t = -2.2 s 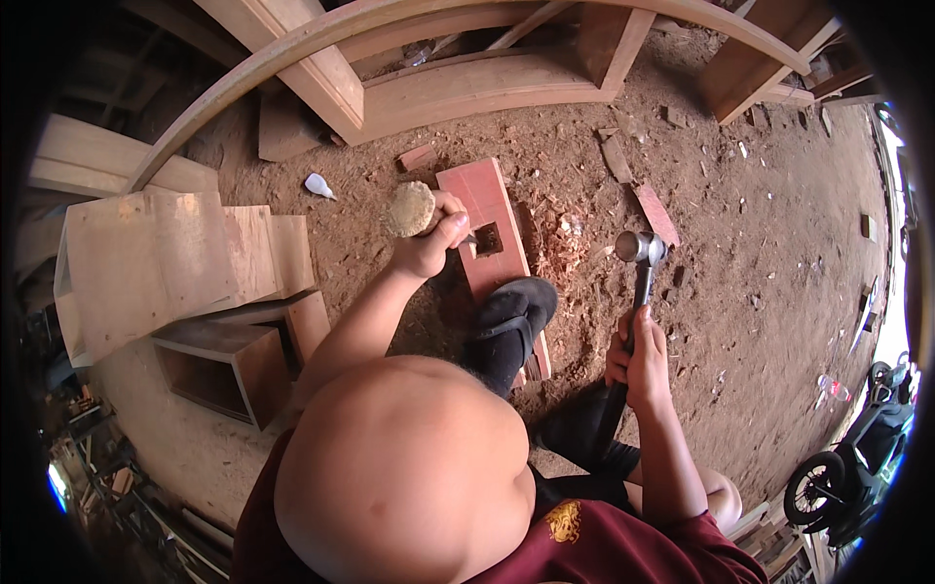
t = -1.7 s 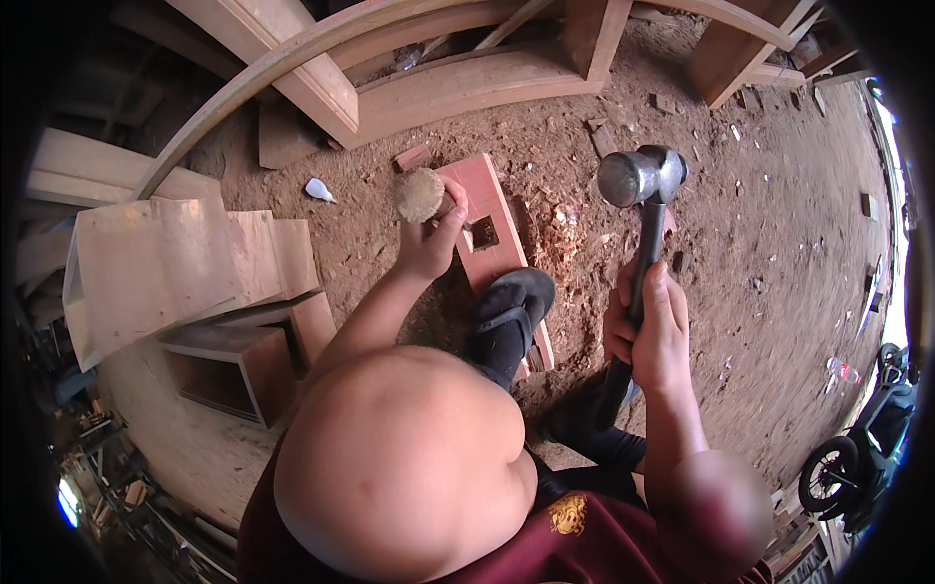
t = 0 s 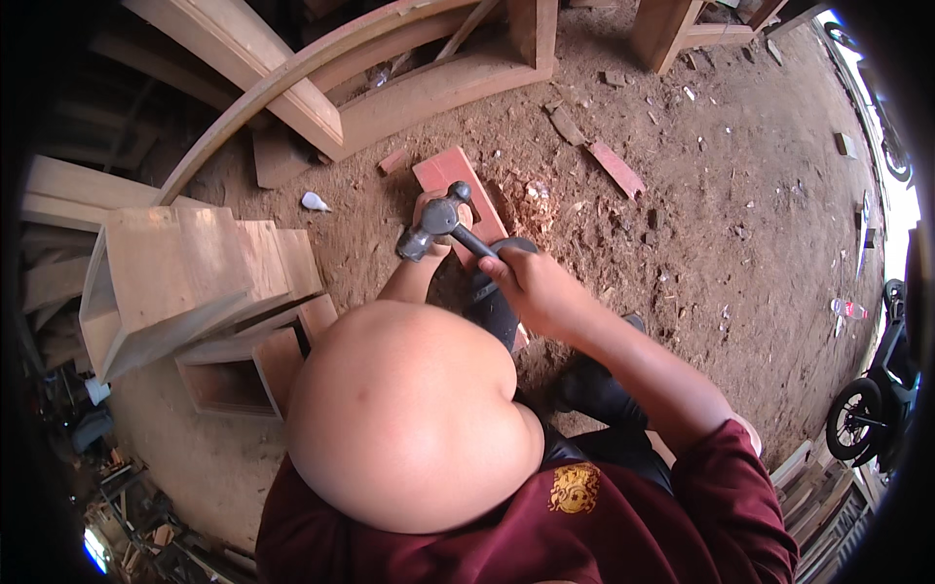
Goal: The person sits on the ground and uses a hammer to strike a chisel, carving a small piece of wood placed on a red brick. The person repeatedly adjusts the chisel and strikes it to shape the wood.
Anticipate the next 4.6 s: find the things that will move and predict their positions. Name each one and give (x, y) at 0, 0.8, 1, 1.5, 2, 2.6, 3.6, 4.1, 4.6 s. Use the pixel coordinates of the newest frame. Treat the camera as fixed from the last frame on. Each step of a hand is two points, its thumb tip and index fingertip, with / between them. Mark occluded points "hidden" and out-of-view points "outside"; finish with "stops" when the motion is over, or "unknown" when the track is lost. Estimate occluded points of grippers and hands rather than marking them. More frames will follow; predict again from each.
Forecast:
ball-peen hammer with black handle: (476, 247) (590, 210) (579, 189) (493, 181) (474, 209) (519, 148) (500, 228) (545, 194) (470, 169)
chisel with wooden handle: (435, 234) (422, 199) (436, 192) (432, 199) (430, 217) (425, 204) (436, 210) (425, 200) (432, 191)
left hand: (446, 205)/(459, 213) (402, 174)/(426, 191) (415, 165)/(442, 186) (432, 177)/(438, 189) (419, 191)/(440, 204) (425, 187)/(438, 191) (432, 183)/(450, 208) (414, 168)/(435, 195) (432, 178)/(441, 179)
right hand: (490, 257)/(508, 270) (594, 219)/(583, 256) (587, 200)/(576, 244) (486, 208)/(500, 239) (481, 221)/(499, 242) (525, 172)/(529, 226) (507, 240)/(519, 269) (548, 206)/(548, 247) (462, 198)/(479, 226)

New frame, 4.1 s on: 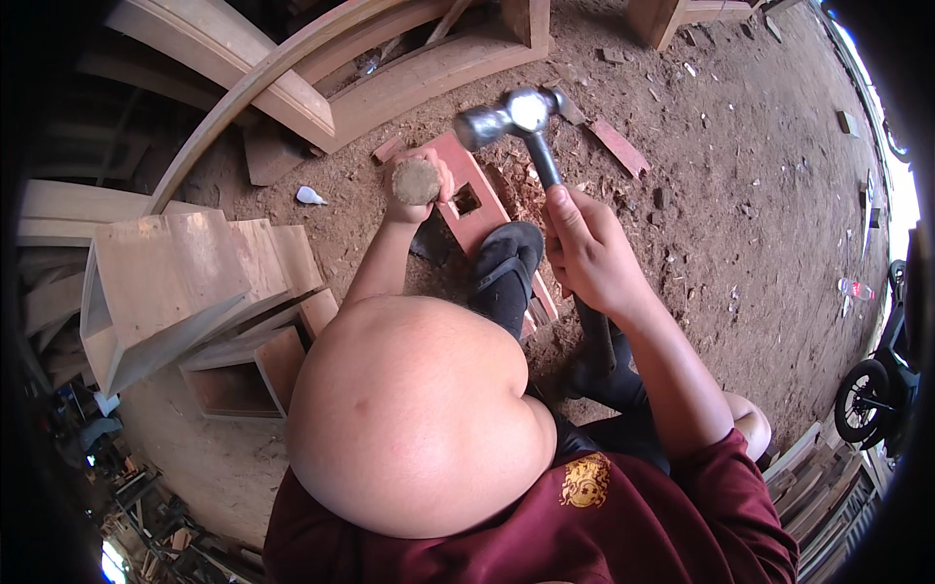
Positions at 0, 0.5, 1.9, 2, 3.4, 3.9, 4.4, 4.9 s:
ball-peen hammer with black handle: (549, 175) (469, 152) (580, 182) (585, 179) (486, 182) (561, 207) (571, 175) (512, 130)
chisel with wooden handle: (424, 187) (431, 177) (424, 174) (438, 174) (453, 190) (418, 187) (426, 176) (433, 188)
left hand: (411, 154)/(434, 181) (431, 163)/(440, 164) (403, 138)/(430, 170) (414, 139)/(439, 173) (441, 166)/(453, 186) (402, 148)/(430, 179) (413, 140)/(432, 176) (430, 152)/(440, 184)
right hand: (554, 188)/(555, 231) (461, 183)/(481, 212) (587, 189)/(582, 231) (587, 188)/(581, 228) (478, 196)/(493, 220) (566, 215)/(563, 251) (579, 186)/(575, 227) (529, 145)/(530, 207)

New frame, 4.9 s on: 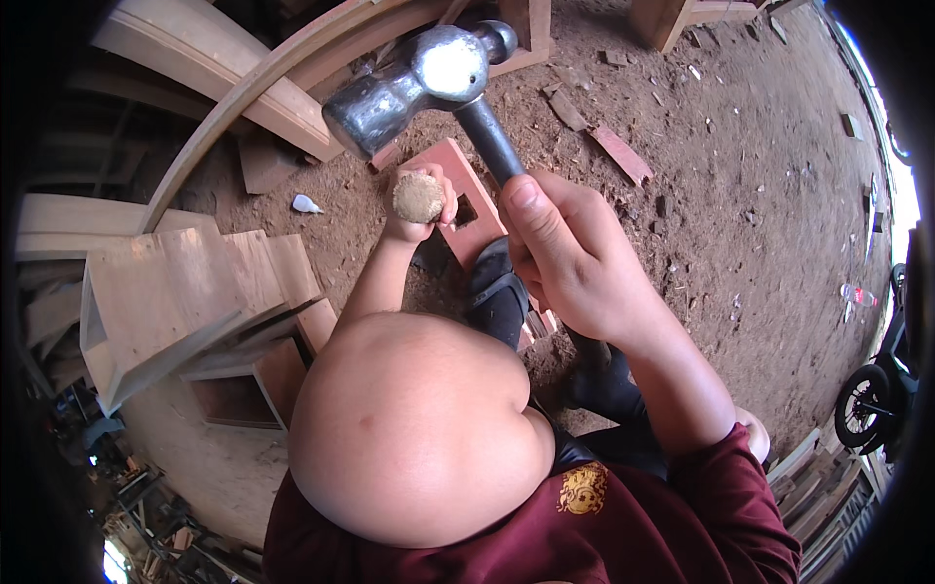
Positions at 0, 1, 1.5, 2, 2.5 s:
ball-peen hammer with black handle: (500, 158) (558, 182) (541, 173) (581, 207) (528, 168)
chisel with wooden handle: (425, 203) (423, 205) (414, 198) (414, 198) (444, 191)
left hand: (421, 165)/(432, 198) (409, 170)/(427, 198) (363, 180)/(416, 189) (359, 159)/(424, 187) (468, 152)/(469, 178)
right hand: (518, 177)/(520, 239) (563, 196)/(554, 242) (541, 186)/(539, 226) (589, 217)/(580, 262) (475, 223)/(499, 199)

